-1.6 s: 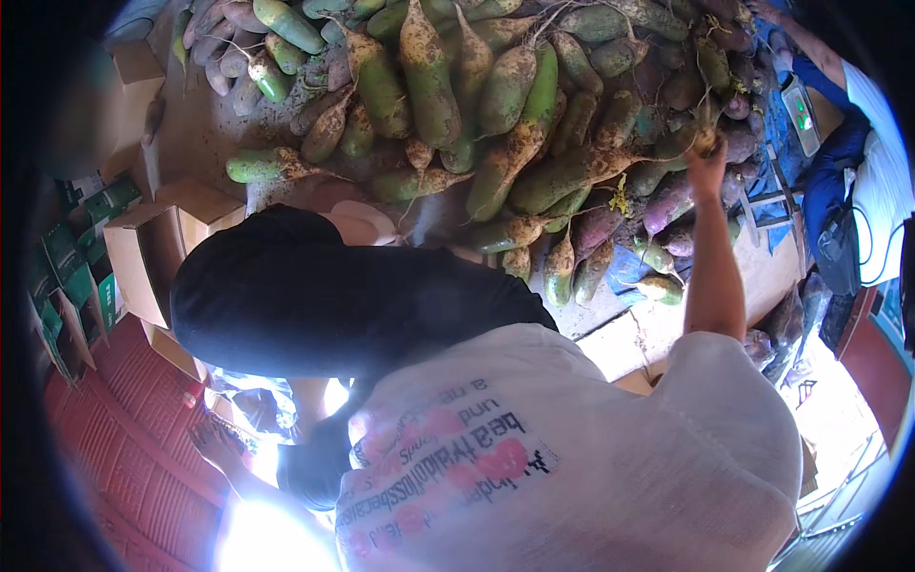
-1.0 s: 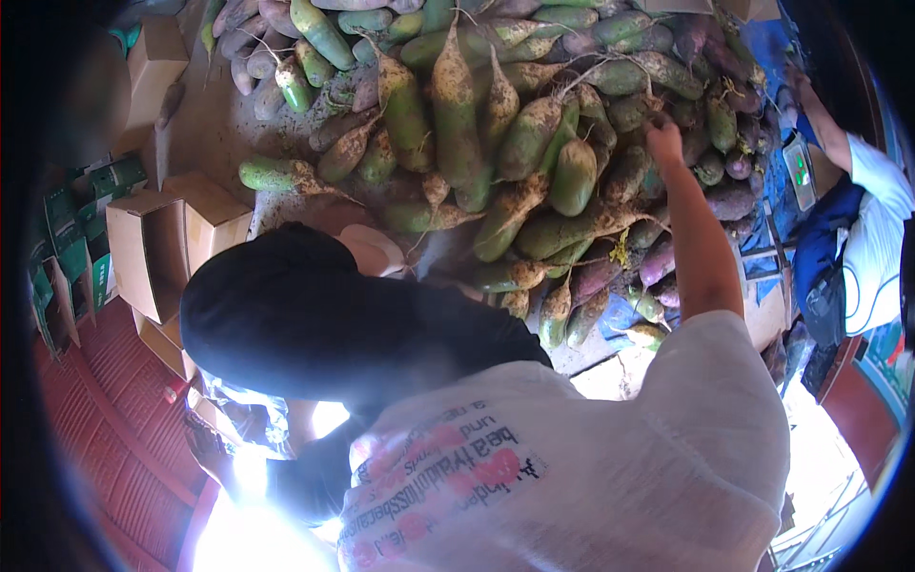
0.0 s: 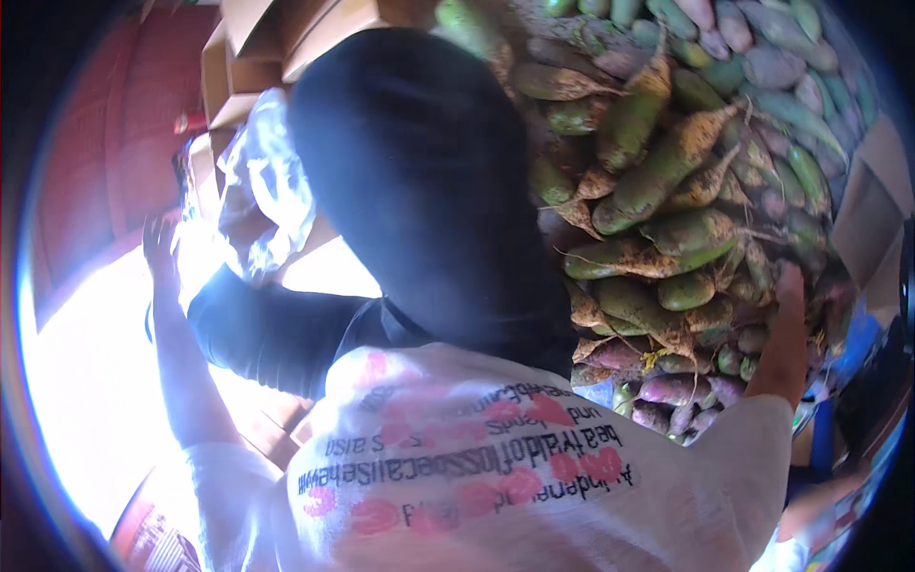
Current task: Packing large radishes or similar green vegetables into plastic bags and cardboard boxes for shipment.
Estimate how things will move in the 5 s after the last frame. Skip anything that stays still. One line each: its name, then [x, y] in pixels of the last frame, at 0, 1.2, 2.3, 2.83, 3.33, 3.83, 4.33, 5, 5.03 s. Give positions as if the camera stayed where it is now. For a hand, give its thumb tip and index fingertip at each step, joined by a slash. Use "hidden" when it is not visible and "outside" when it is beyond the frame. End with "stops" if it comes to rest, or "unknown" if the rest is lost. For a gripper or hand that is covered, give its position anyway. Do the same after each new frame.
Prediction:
long green radish: [803, 240] [696, 244] [727, 213] hidden outside [147, 263] hidden hidden hidden
open cardboard box: [265, 200] [265, 200] [265, 200] [265, 200] [265, 200] [273, 217] [280, 214] [269, 188] [282, 179]
clear plastic bag: [266, 186] [266, 186] [266, 186] [266, 186] [266, 186] [284, 217] [287, 211] [274, 175] [287, 168]
left hand: [168, 221]/[158, 206] [180, 165]/[170, 144] [138, 109]/[135, 73] unknown
right hand: [789, 272]/[789, 266] [729, 322]/[729, 307] [780, 237]/[739, 206] [841, 95]/outside unknown

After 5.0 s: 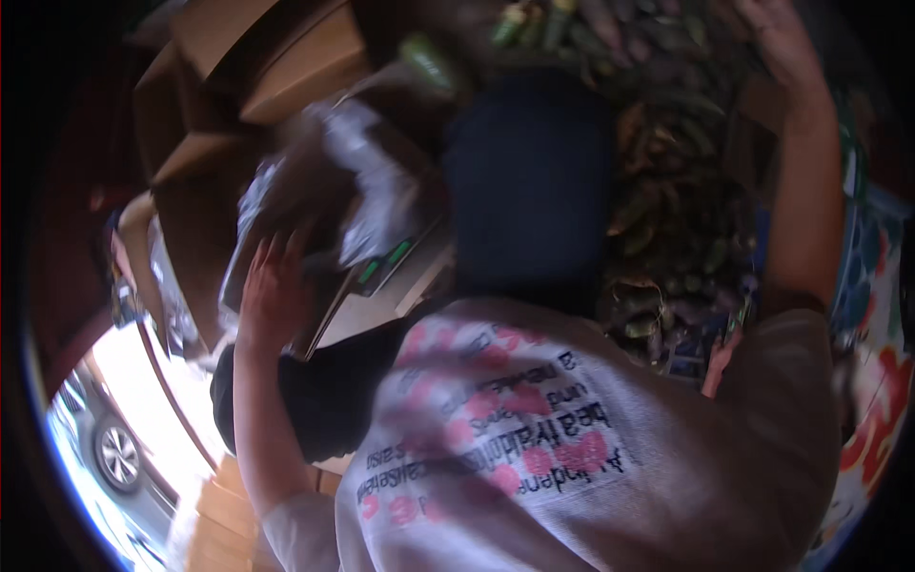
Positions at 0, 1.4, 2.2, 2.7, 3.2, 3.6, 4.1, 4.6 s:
plump green radish: hidden [675, 215] [692, 201] [625, 187] [627, 182] [638, 159] [677, 91] outside
open cardboard box: [332, 200] hidden [289, 231] [308, 233] [317, 229] [299, 226] stops
clear plastic bag: [332, 189] hidden [290, 218] [307, 215] [314, 212] [294, 223] stops
left hand: [303, 280]/[299, 225] [305, 308]/[305, 287] [325, 297]/[319, 288] [327, 300]/[331, 294] [339, 300]/[329, 283] [299, 288]/[274, 263] outside outside
right hand: outside [698, 191]/[693, 188] [702, 200]/[699, 197] [645, 234]/[638, 229] [616, 204]/[644, 179] [622, 175]/[640, 153] [698, 83]/[650, 67] [587, 4]/outside

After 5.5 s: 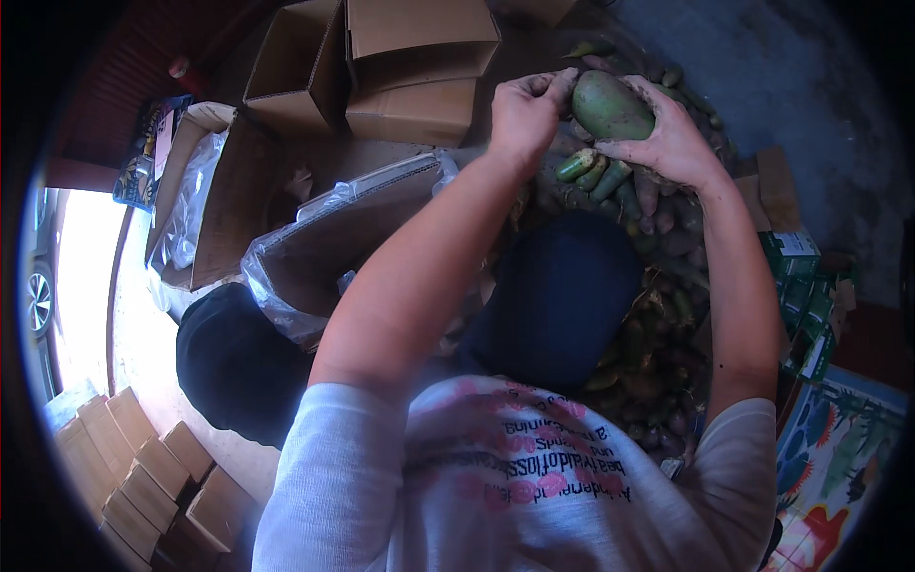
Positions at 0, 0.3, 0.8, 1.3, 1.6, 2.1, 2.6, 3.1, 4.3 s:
plump green radish: [612, 107] [601, 90] [369, 231] hidden hidden hidden hidden hidden hidden
stubby green radish: hidden hidden hidden hidden hidden hidden [642, 336] [641, 317] [668, 168]
open cardboard box: [343, 243] [343, 243] [343, 243] [370, 266] [369, 265] [369, 257] [353, 255] [368, 247] [411, 233]
clear plastic bag: [336, 246] [336, 246] [336, 246] [361, 268] [360, 265] [386, 260] [369, 265] [376, 270] [406, 242]
left hand: [579, 75]/[579, 78] [460, 53]/[452, 40] [321, 274]/[287, 261] [338, 344]/[343, 336] [353, 342]/[353, 326] [344, 321]/[347, 309] [334, 322]/[330, 320] [342, 321]/[347, 318] [655, 203]/[662, 135]
right hand: [608, 146]/[614, 88] [604, 132]/[606, 69] [416, 247]/[380, 193] [363, 276]/[349, 257] [354, 277]/[341, 266] [718, 235]/[719, 219] [605, 343]/[623, 335] [628, 328]/[649, 321] [715, 159]/[686, 146]

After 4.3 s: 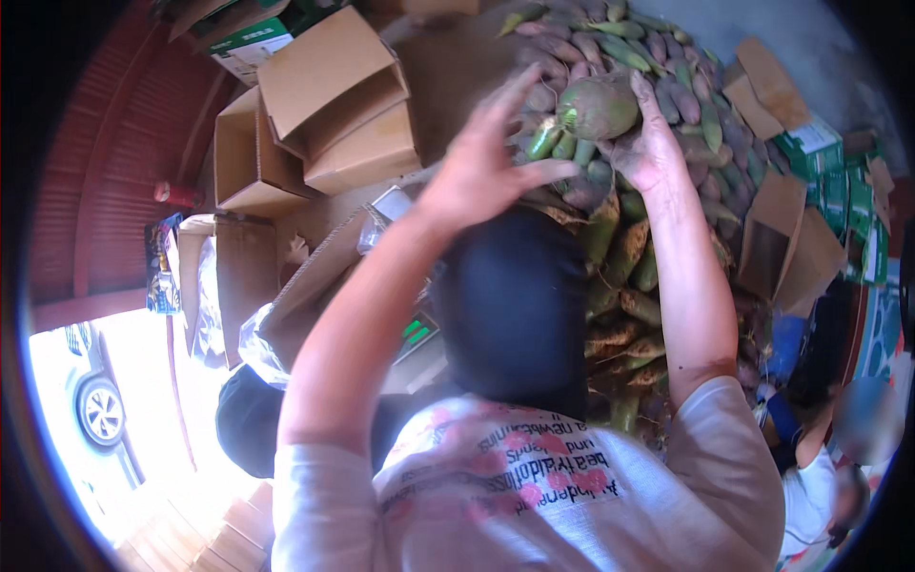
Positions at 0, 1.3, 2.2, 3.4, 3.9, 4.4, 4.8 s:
stubby green radish: [598, 107] [567, 147] [350, 327] [369, 289] [342, 282] hidden hidden
open cardboard box: [329, 279] [329, 279] [326, 320] [351, 307] stops
clear plastic bag: [307, 300] [307, 300] [308, 324] [355, 281] [385, 294] stops
left hand: [563, 158]/[538, 78] [417, 54]/[409, 27] [355, 375]/[360, 340] [361, 322]/[341, 275] [332, 301]/[330, 298] [326, 297]/[321, 295] [323, 313]/[315, 297]
right hand: [639, 71]/[611, 74] [597, 163]/[572, 112] [363, 339]/[342, 311] [429, 227]/[415, 223] [642, 199]/[620, 195] [708, 241]/[719, 249] [661, 239]/[672, 246]

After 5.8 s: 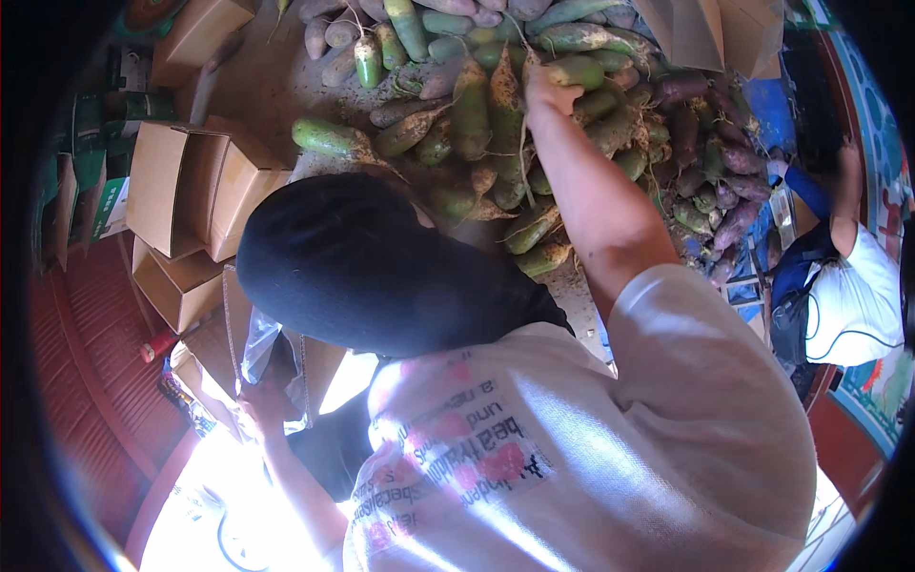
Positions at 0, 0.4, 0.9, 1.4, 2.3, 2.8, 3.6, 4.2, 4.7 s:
large green radish with muddy root: [570, 73] [525, 96] [524, 98] [522, 107] stops
thick green radish: [532, 229] [532, 229] [532, 229] [532, 229] [523, 240] [510, 221] hidden hidden [195, 74]
open cardboard box: [279, 357] [279, 357] [279, 357] [279, 357] [279, 357] [282, 371] [269, 348] [207, 378] [207, 378]
left hand: [270, 369]/[256, 377] [271, 370]/[256, 378] [273, 379]/[260, 377] [267, 380]/[257, 373] [265, 399]/[255, 390] [266, 399]/[261, 389] [260, 397]/[250, 386] [217, 372]/[209, 361] [257, 49]/[229, 34]
right hand: [537, 71]/[578, 98] [521, 159]/[543, 108] [529, 142]/[559, 105] [615, 166]/[649, 170] [522, 239]/[510, 228] [518, 239]/[515, 195] [502, 228]/[496, 220] [483, 146]/[462, 137] [158, 75]/[186, 31]

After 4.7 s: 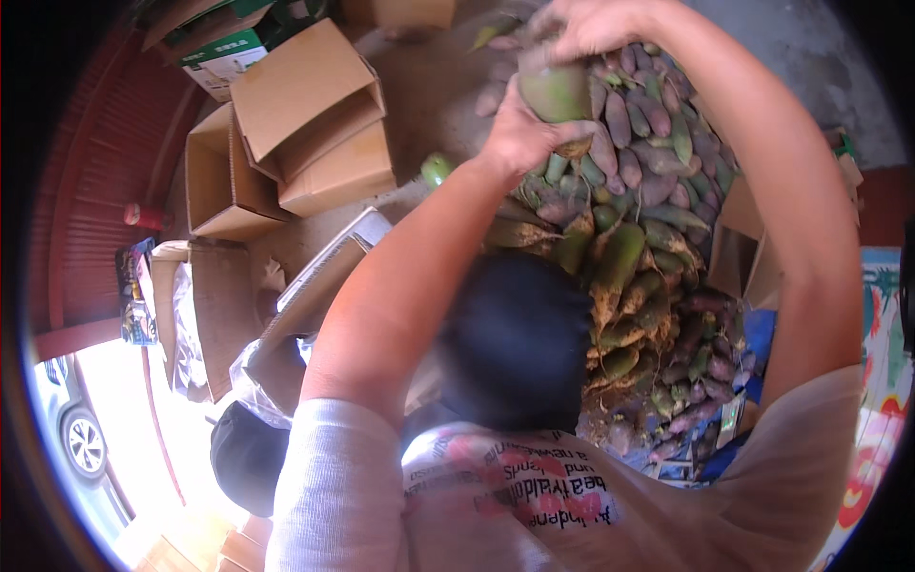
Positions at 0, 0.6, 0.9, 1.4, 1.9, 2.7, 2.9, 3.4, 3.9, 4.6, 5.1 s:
thick green radish: [555, 94] [413, 64] [418, 75] [485, 99] [416, 214] [350, 355] [348, 357] [351, 346] stops
open cardboard box: [307, 315] [307, 315] [307, 315] [307, 315] [310, 361] [309, 365] [311, 364] [319, 358] [310, 357] [301, 353] [321, 355]
left hand: [594, 135]/[553, 77] [330, 31]/[330, 49] [337, 79]/[344, 103] [251, 127]/[241, 99] [339, 400]/[327, 397] [315, 437]/[319, 414] [315, 436]/[318, 414] [320, 434]/[321, 418] [311, 428]/[312, 407] [312, 422]/[305, 404] [309, 417]/[305, 406]
right hand: [544, 58]/[547, 40] [444, 115]/[421, 33] [466, 94]/[412, 32] [534, 112]/[494, 58] [106, 379]/[68, 327] [366, 364]/[328, 339] [358, 362]/[329, 338] [348, 315]/[339, 299] [329, 327]/[335, 303] [327, 322]/[347, 293] [406, 297]/[401, 290]

